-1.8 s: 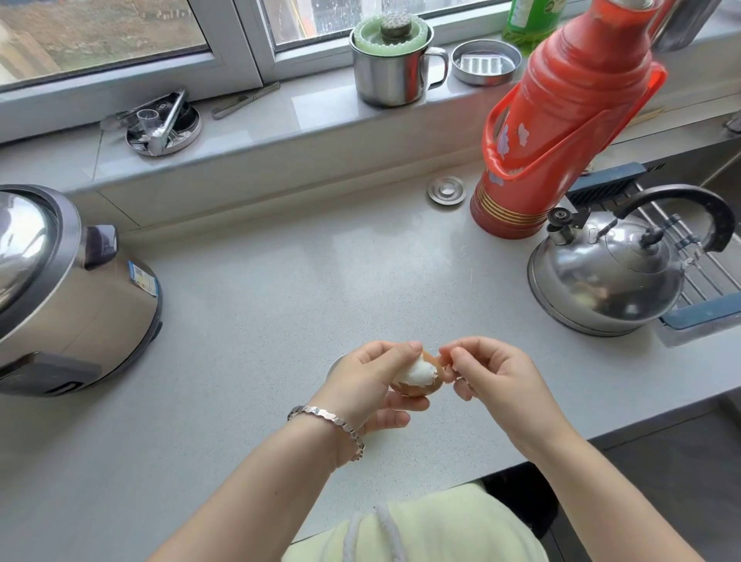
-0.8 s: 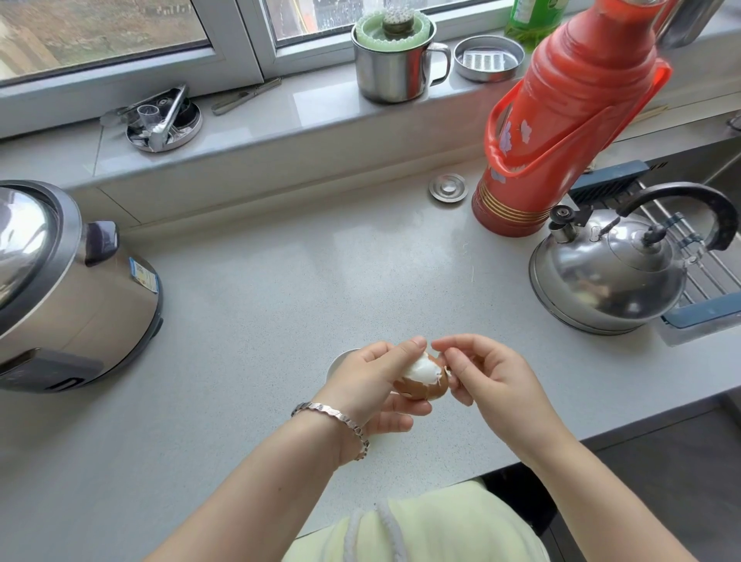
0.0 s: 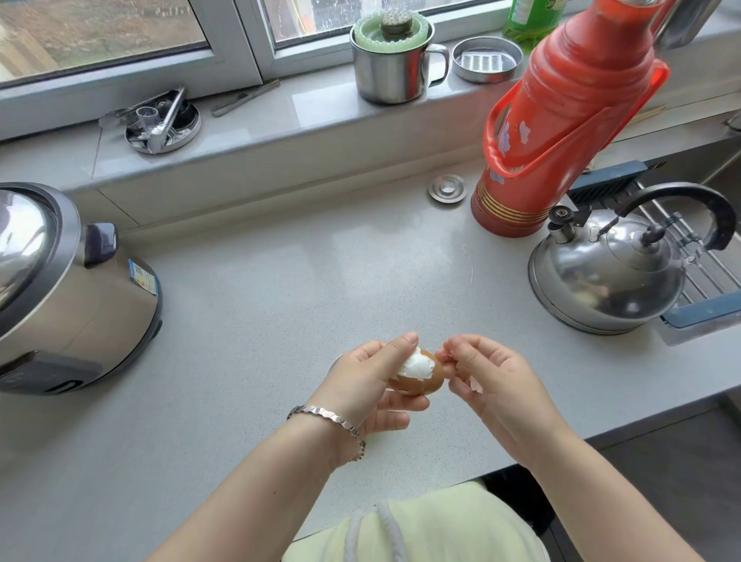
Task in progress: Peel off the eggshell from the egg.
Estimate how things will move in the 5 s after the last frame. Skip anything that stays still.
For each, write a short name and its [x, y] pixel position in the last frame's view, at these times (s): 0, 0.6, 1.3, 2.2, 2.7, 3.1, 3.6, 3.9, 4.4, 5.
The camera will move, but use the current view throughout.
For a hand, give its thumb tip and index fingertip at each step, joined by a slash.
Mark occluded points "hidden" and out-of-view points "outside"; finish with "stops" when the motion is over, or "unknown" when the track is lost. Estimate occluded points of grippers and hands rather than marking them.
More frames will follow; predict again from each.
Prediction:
boiled egg: [416, 372] [421, 382] [417, 363] [423, 374] [421, 364] [420, 364] [423, 379] [423, 374] [417, 355] [412, 348]
eggshell pieces: [472, 382] [479, 372] [490, 365] [476, 365] [485, 363] [472, 352] [478, 363] [471, 349] [491, 362] [488, 356]
left hand: [423, 334]/[425, 356] [433, 343]/[427, 363] [426, 359]/[424, 339] [436, 355]/[424, 360] [439, 359]/[430, 340] [435, 357]/[428, 344] [443, 379]/[436, 357] [446, 385]/[433, 348] [432, 376]/[424, 337] [426, 342]/[416, 324]
right hand: [448, 345]/[438, 355] [433, 369]/[415, 365] [473, 342]/[450, 341] [433, 348]/[422, 363] [480, 317]/[458, 358] [440, 354]/[429, 346] [431, 358]/[434, 367] [440, 342]/[444, 358] [472, 342]/[473, 334] [484, 341]/[461, 344]

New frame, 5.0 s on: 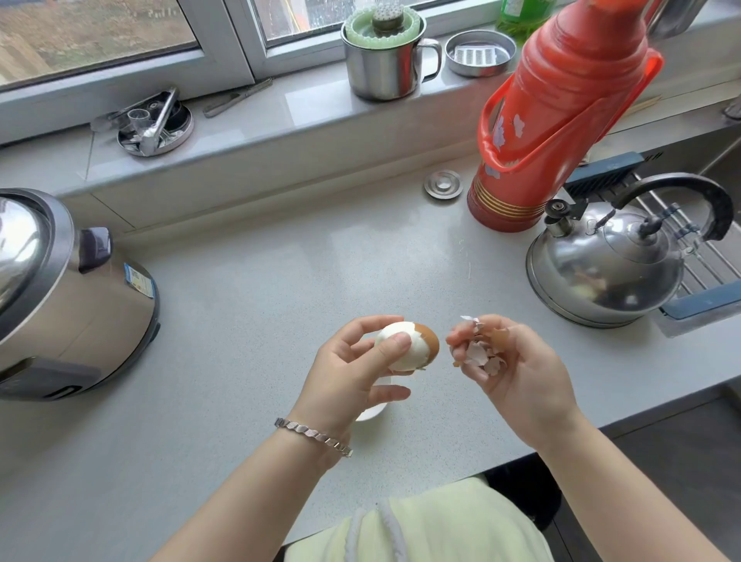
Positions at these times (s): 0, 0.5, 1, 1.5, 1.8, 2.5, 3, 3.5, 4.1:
boiled egg: [408, 346] [407, 341] [399, 335] [409, 349] [413, 359] [416, 358] [419, 370] [415, 358] [413, 363]
eggshell pieces: [484, 352] [482, 359] [493, 373] [470, 347] [470, 355] [479, 354] [474, 358] [479, 348] [470, 358]
left hand: [421, 340]/[411, 322] [406, 329]/[408, 316] [397, 324]/[397, 313] [409, 327]/[416, 335] [419, 340]/[412, 348] [420, 347]/[421, 340] [424, 364]/[425, 350] [427, 370]/[424, 339] [433, 365]/[428, 340]
right hand: [480, 337]/[456, 341] [469, 348]/[493, 365] [479, 363]/[491, 364] [424, 346]/[409, 328] [426, 343]/[412, 342] [440, 346]/[423, 343] [432, 346]/[419, 354] [437, 337]/[424, 341] [434, 343]/[416, 339]

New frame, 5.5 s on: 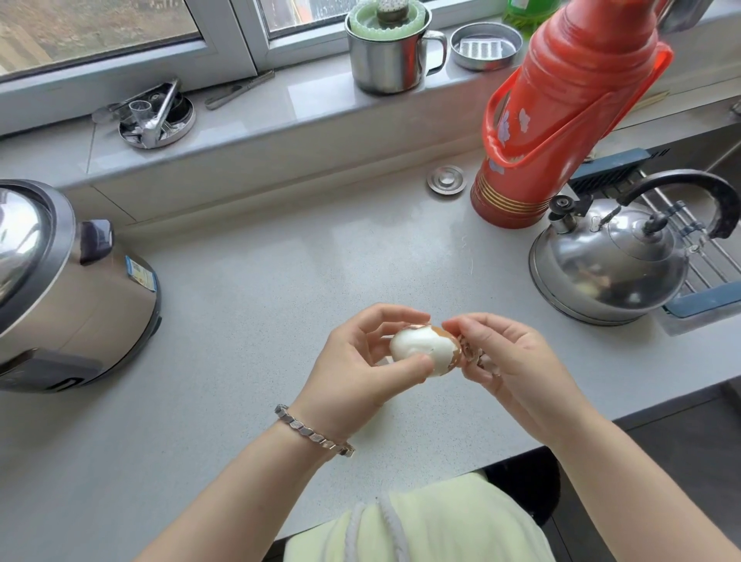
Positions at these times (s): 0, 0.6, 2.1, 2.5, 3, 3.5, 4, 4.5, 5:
boiled egg: [424, 350] [418, 351] [426, 348] [421, 349] [417, 339] [412, 330] stops
eggshell pieces: [475, 353] [481, 363] [468, 346] [463, 345] [458, 344] [462, 350] [451, 345] [452, 351] [448, 354]
left hand: [440, 369]/[440, 323] [430, 349]/[420, 335] [435, 365]/[428, 316] [442, 368]/[425, 320] [416, 337]/[418, 312] [423, 326]/[402, 307] [418, 326]/[396, 309] [422, 324]/[397, 312] [419, 327]/[394, 321]
right hand: [456, 324]/[439, 337] [438, 341]/[422, 328] [455, 327]/[435, 332] [439, 335]/[419, 335] [455, 321]/[432, 330] [446, 317]/[423, 323] [445, 313]/[420, 328] [440, 317]/[420, 318] [441, 313]/[420, 317]

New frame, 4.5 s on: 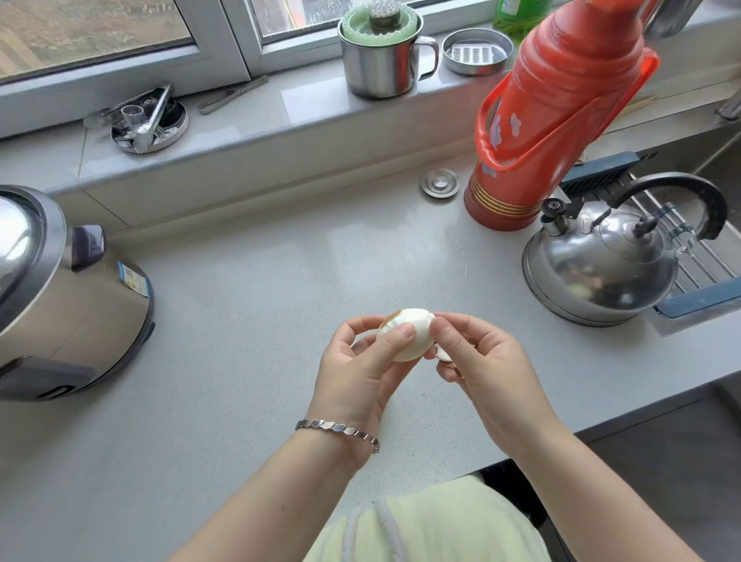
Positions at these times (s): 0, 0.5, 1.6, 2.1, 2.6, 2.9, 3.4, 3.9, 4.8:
boiled egg: [406, 334] [407, 337] [408, 338] [400, 342] [415, 345] [415, 350] [420, 351] stops
eggshell pieces: [446, 355] [442, 358] [477, 344] [481, 340] [483, 362] [474, 347] [477, 353] [473, 341] [478, 353]
left hand: [415, 328]/[391, 316] [413, 331]/[389, 324] [407, 320]/[421, 331] [399, 322]/[419, 333] [416, 347]/[424, 310] [432, 365]/[419, 322] [433, 374]/[420, 317] [433, 362]/[423, 324] [419, 356]/[424, 320]
right hand: [433, 321]/[414, 321] [434, 317]/[413, 321] [433, 330]/[419, 324] [474, 313]/[456, 324] [457, 334]/[457, 337] [432, 348]/[421, 333] [455, 326]/[452, 342] [431, 346]/[429, 336] [445, 329]/[445, 330]

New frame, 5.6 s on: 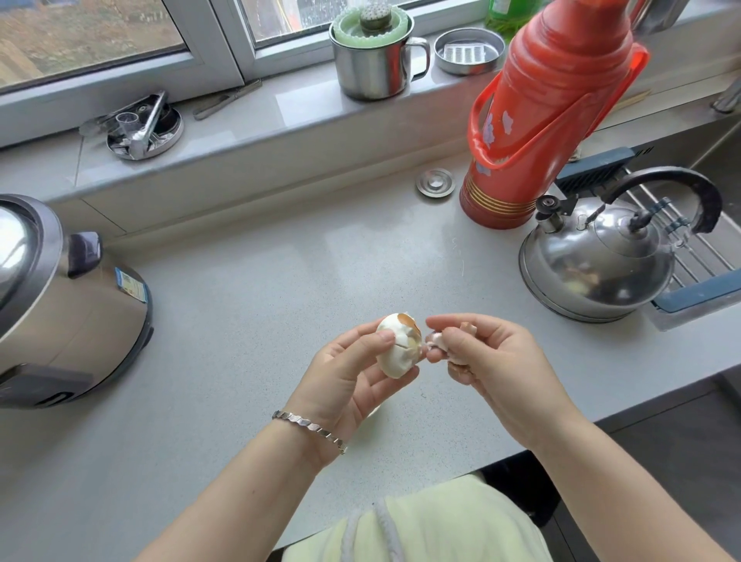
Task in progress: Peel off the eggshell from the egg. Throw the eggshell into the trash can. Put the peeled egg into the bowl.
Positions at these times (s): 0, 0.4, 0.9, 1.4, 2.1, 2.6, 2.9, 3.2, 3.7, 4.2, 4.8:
boiled egg: [399, 344] [406, 352] [405, 349] [399, 341] [466, 363] [520, 398] [529, 405] [533, 410] [528, 406] [506, 375] [443, 313]
eggshell pieces: [454, 345] [468, 336] [469, 341] [469, 348] [589, 405] [586, 491] hidden hidden hidden hidden hidden
left hand: [409, 338]/[408, 323] [425, 355]/[411, 326] [418, 349]/[407, 322] [392, 337]/[409, 314] [474, 355]/[473, 351] [526, 391]/[523, 388] [537, 399]/[530, 392] [544, 407]/[538, 401] [540, 403]/[533, 398] [509, 368]/[510, 364] [447, 303]/[468, 298]
right hand: [438, 335]/[423, 327] [428, 333]/[426, 332] [428, 323]/[423, 342] [442, 309]/[452, 329] [554, 402]/[549, 404] [602, 476]/[601, 461] [625, 494]/[608, 480] [624, 509]/[596, 490] [612, 490]/[605, 492] [575, 359]/[568, 352] [457, 306]/[442, 284]

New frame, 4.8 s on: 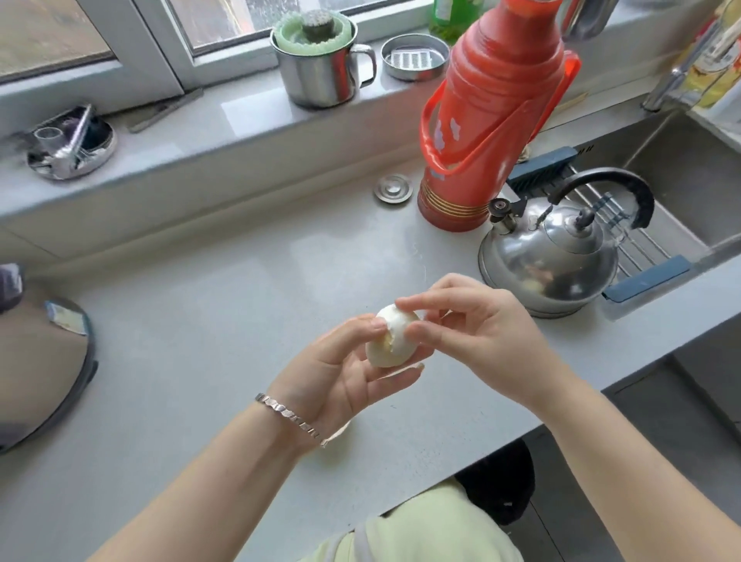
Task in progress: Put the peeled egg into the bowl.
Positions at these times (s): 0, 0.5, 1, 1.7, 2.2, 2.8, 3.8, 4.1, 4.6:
boiled egg: [393, 336] [397, 333] [400, 338] [391, 342] [396, 356] [398, 365] [386, 381] [385, 382] [369, 376]
left hand: [395, 326]/[420, 315] [396, 322]/[422, 319] [400, 334]/[417, 318] [388, 333]/[414, 323] [396, 352]/[413, 340] [398, 347]/[421, 353] [379, 350]/[429, 378] [373, 351]/[418, 377] [368, 358]/[408, 384]
right hand: [405, 329]/[389, 307] [433, 306]/[426, 315] [451, 301]/[428, 313] [418, 305]/[417, 318] [429, 329]/[426, 320] [408, 328]/[403, 336] [388, 362]/[386, 358] [390, 347]/[392, 363] [387, 363]/[381, 351]

